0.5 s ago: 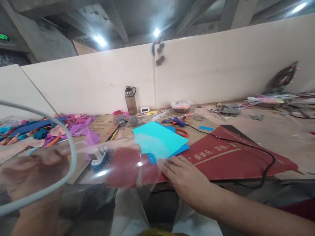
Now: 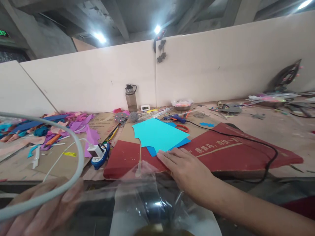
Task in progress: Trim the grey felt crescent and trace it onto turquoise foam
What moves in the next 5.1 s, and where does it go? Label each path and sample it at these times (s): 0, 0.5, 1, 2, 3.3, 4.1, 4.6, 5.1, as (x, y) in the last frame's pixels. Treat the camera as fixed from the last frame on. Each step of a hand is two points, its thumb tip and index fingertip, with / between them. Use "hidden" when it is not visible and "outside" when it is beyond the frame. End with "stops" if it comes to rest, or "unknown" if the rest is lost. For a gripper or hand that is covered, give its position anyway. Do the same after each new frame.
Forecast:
clear plastic sheet: (130, 193) (135, 198) (132, 193) (130, 197) (115, 183) (131, 184) (119, 179) hidden
right hand: (171, 165)/(159, 156) (172, 164)/(159, 155) (166, 175)/(154, 167) (156, 209)/(144, 193) (106, 232)/(108, 195) (159, 198)/(150, 193) (132, 195)/(129, 178) (146, 183)/(141, 157)

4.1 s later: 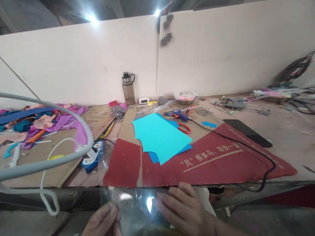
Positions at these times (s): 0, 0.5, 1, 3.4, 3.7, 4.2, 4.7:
clear plastic sheet: (132, 193) (118, 194) hidden hidden hidden hidden hidden
turquoise foam sheet: (159, 136) (159, 136) (159, 136) (155, 145) (158, 144) (156, 145) (153, 148)
blue foam sheet: (165, 153) (165, 153) (165, 153) (164, 127) (167, 128) (167, 127) (158, 113)
right hand: (167, 212)/(156, 204) (135, 216)/(130, 189) (150, 192)/(142, 158) (223, 121)/(222, 126) (155, 202)/(145, 181) (150, 211)/(136, 185) (171, 120)/(167, 124)

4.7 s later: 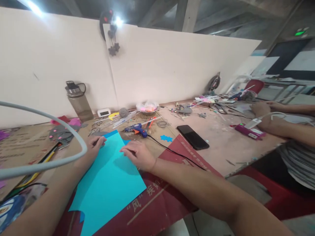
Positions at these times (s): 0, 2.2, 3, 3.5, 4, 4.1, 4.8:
turquoise foam sheet: (108, 185) (103, 206) (106, 204) (120, 203) (117, 183) (115, 175) (119, 139)
blue foam sheet: (114, 136) (140, 200) (150, 214) (161, 216) outside (120, 223) (99, 134)
left hand: (105, 137)/(106, 142) (102, 160)/(99, 154) (85, 145)/(80, 138) (104, 164)/(104, 157) (102, 148)/(100, 143) (97, 143)/(96, 138) (91, 136)/(93, 133)
right hand: (124, 148)/(122, 151) (114, 168)/(115, 149) (111, 172)/(121, 155) (115, 171)/(119, 152) (117, 152)/(121, 150) (122, 140)/(124, 139) (139, 122)/(140, 119)

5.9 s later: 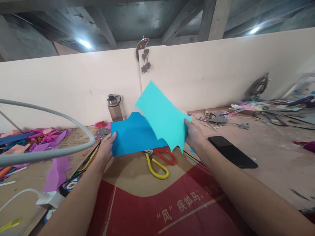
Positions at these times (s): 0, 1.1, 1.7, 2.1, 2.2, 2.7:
turquoise foam sheet: (165, 117) (147, 143) (133, 134) (130, 136) stops
blue foam sheet: (136, 134) (144, 116) (169, 111) (175, 108) (177, 107) (173, 104)
left hand: (118, 133)/(120, 132) (127, 138)/(128, 133) (116, 137)/(116, 133) (114, 138)/(113, 135) stops
right hand: (184, 118)/(183, 118) (173, 121)/(167, 125) (188, 116)/(193, 106) (193, 115)/(196, 108) (195, 115)/(199, 108) (192, 116)/(196, 112)

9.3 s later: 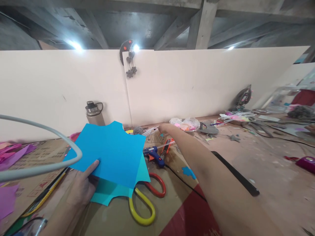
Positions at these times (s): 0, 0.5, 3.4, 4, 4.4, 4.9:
turquoise foam sheet: (118, 187) (118, 187) (116, 166) (113, 198) (113, 227) (116, 222)
blue foam sheet: (107, 153) (106, 153) (194, 136) (195, 143) stops
thin white pen: (152, 131) (154, 130) (170, 151) hidden hidden hidden
left hand: (99, 160)/(93, 150) (98, 160)/(91, 151) (96, 161)/(92, 165) (96, 167)/(95, 175) (102, 179)/(98, 185) (105, 179)/(105, 183)
right hand: (156, 130)/(157, 127) (157, 129)/(158, 127) (177, 145)/(181, 146) unknown

